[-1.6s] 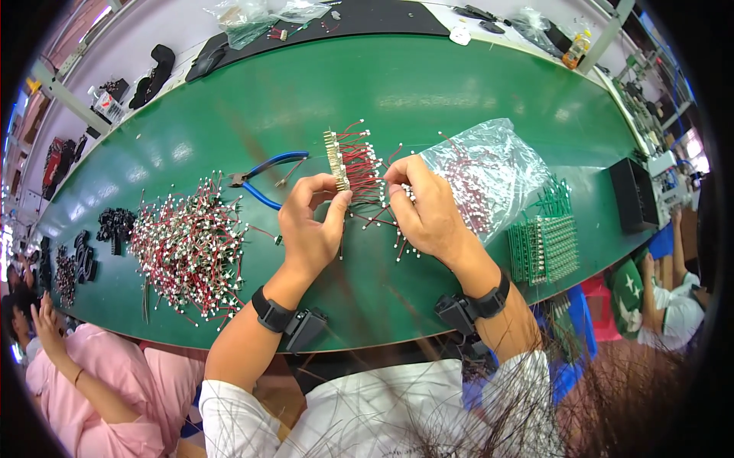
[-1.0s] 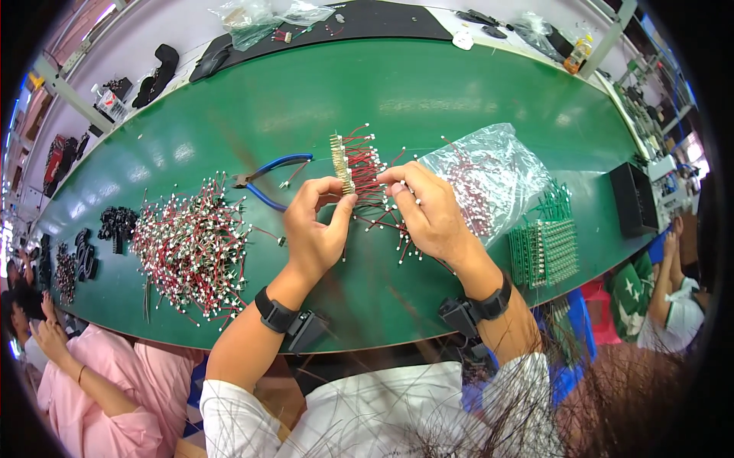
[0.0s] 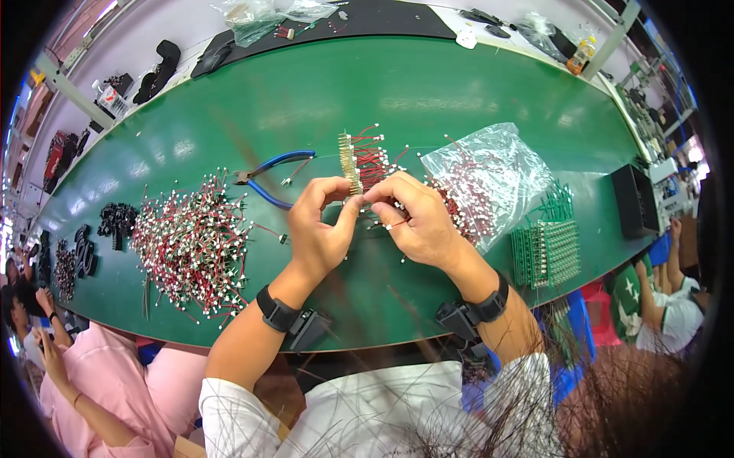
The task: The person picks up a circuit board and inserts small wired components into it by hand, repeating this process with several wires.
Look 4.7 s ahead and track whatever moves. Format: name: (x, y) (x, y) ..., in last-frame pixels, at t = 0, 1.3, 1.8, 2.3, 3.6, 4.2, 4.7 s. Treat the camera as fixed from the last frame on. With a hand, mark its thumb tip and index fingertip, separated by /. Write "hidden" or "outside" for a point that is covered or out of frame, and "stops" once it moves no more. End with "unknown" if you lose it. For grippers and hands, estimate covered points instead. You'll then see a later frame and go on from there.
green circuit board with red wires: (352, 167) (364, 170) (365, 170) (367, 171) (370, 176) stops
left hand: (356, 198)/(348, 184) (366, 207)/(357, 191) (365, 207)/(357, 192) (364, 208)/(361, 191) (373, 212)/(367, 195) stops
right hand: (380, 206)/(373, 196) (382, 195)/(384, 189) (381, 198)/(384, 193) (385, 200)/(385, 194) stops

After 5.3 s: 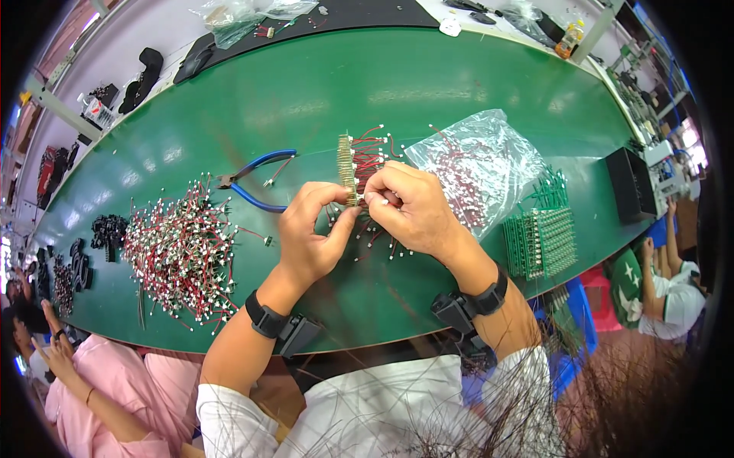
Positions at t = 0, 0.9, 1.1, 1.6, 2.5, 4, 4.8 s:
right hand: (374, 199)/(375, 194) (377, 207)/(382, 204) (377, 208)/(381, 205) (377, 208)/(381, 209) (364, 200)/(365, 192) (368, 198)/(370, 194) (369, 200)/(373, 197)

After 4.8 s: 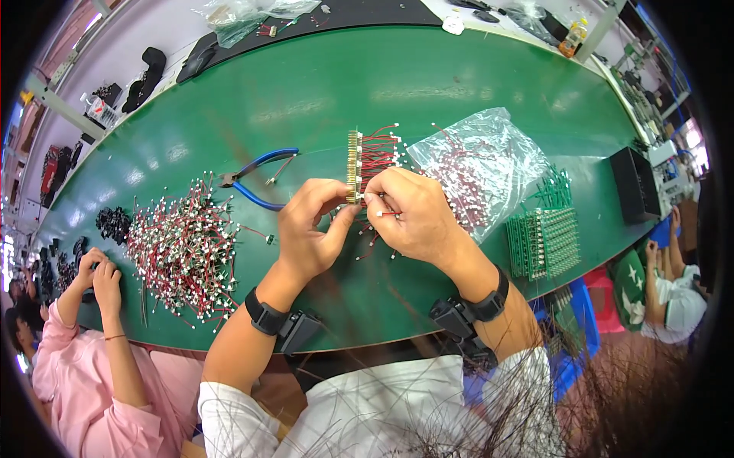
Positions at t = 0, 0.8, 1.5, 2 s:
green circuit board with red wires: (356, 167) (347, 169) (331, 161) (334, 156)
left hand: (350, 209)/(347, 187) (352, 209)/(347, 193) (308, 176)/(305, 156) (301, 173)/(305, 155)
right hand: (370, 199)/(373, 196) (367, 199)/(369, 196) (406, 152)/(403, 147) (416, 143)/(420, 131)

